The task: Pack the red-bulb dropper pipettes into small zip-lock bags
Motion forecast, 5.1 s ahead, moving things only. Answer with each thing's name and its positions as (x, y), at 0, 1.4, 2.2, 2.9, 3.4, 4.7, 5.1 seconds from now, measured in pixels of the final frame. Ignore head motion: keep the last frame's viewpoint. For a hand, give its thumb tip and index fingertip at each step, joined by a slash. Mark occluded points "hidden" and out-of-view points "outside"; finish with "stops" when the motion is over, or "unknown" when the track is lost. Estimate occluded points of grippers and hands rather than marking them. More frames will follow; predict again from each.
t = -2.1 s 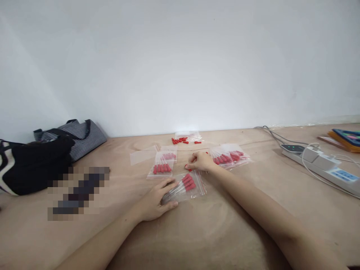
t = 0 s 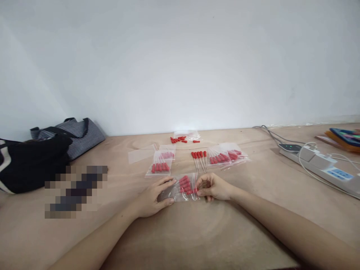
clear zip-lock bag with droppers: (181, 187) (185, 192) (185, 170) (179, 166) (179, 165) (178, 166) (182, 165)
clear zip-lock bag with droppers: (160, 167) (160, 167) (152, 162) (150, 167) stops
left hand: (172, 200)/(176, 181) (175, 180)/(179, 171) (167, 165)/(169, 159) (172, 180)/(177, 179) (170, 174)/(170, 178) (176, 175)/(180, 175) (172, 173)/(176, 174)
right hand: (196, 195)/(197, 191) (201, 182)/(198, 184) (198, 174)/(197, 175) (192, 173)/(194, 175) (191, 171)/(195, 176) (184, 174)/(186, 177) (186, 172)/(186, 175)

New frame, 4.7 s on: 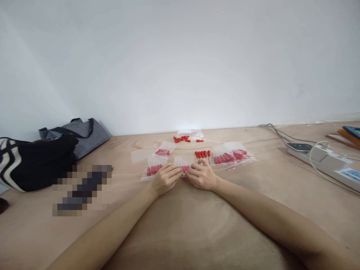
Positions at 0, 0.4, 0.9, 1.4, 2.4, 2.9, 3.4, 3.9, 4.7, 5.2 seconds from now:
clear zip-lock bag with droppers: (182, 166) (185, 165) (184, 164) (187, 165) (173, 160) (165, 160) stops
clear zip-lock bag: (142, 154) (142, 154) (142, 154) (142, 154) (142, 154) (144, 153) (137, 146) (177, 196) (182, 193) (184, 191)
left hand: (180, 175)/(184, 175) (176, 173)/(180, 173) (180, 174)/(182, 174) (177, 175)/(181, 176) (174, 165)/(173, 158) (143, 152)/(140, 151) (129, 147)/(129, 145) (165, 190)/(160, 175) (192, 212)/(192, 180) (189, 202)/(188, 178)
right hand: (187, 174)/(190, 177) (189, 172)/(190, 175) (185, 173)/(186, 175) (198, 172)/(199, 175) (200, 179)/(200, 179) (206, 180)/(205, 182) (204, 180)/(204, 182) (203, 181)/(204, 182) (203, 208)/(196, 199) (209, 232)/(187, 204)

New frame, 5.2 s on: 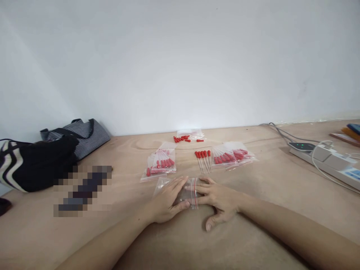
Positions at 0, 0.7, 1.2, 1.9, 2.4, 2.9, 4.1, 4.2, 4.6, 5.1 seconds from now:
red-bulb dropper pipette: (199, 161) (198, 161) (197, 162) (190, 185) (182, 191) (179, 190) stops
red-bulb dropper pipette: (201, 161) (201, 161) (201, 161) (201, 161) (201, 161) (201, 161) (204, 174) (205, 175) (187, 189) (182, 191)
left hand: (188, 203)/(188, 178) (186, 198)/(186, 181) (186, 198)/(187, 180) (186, 196)/(187, 178) (183, 202)/(186, 180) (176, 199)/(180, 182) stops
right hand: (208, 234)/(186, 205) (200, 155)/(201, 156) (195, 149)/(197, 150) (200, 178)/(203, 176) (195, 185)/(190, 188) (199, 156)/(200, 157) unknown

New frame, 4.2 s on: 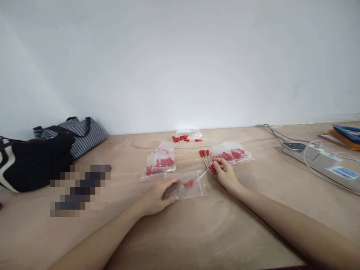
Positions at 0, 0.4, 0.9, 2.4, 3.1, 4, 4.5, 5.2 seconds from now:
red-bulb dropper pipette: (205, 173) (189, 186) (183, 188) (183, 188) (183, 188) (183, 188) hidden hidden
red-bulb dropper pipette: (204, 160) (204, 160) (205, 159) (188, 191) (185, 190) (185, 190) hidden hidden
red-bulb dropper pipette: (206, 160) (206, 160) (206, 160) (206, 160) (207, 159) (203, 174) (186, 186) hidden
right hand: (212, 163)/(210, 163) (199, 184)/(200, 182) (202, 159)/(202, 160) (198, 190)/(198, 189) (202, 152)/(204, 151) (209, 160)/(213, 164) (197, 188)/(194, 187) (191, 186)/(194, 185)

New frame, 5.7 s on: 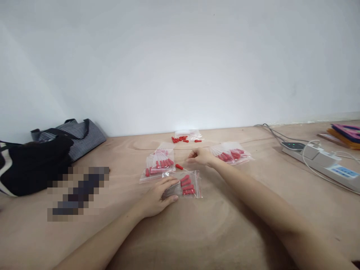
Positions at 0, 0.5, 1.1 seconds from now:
red-bulb dropper pipette: (185, 170) (200, 159) (210, 169)
right hand: (187, 165)/(190, 162) (199, 148)/(198, 145) (217, 161)/(220, 162)

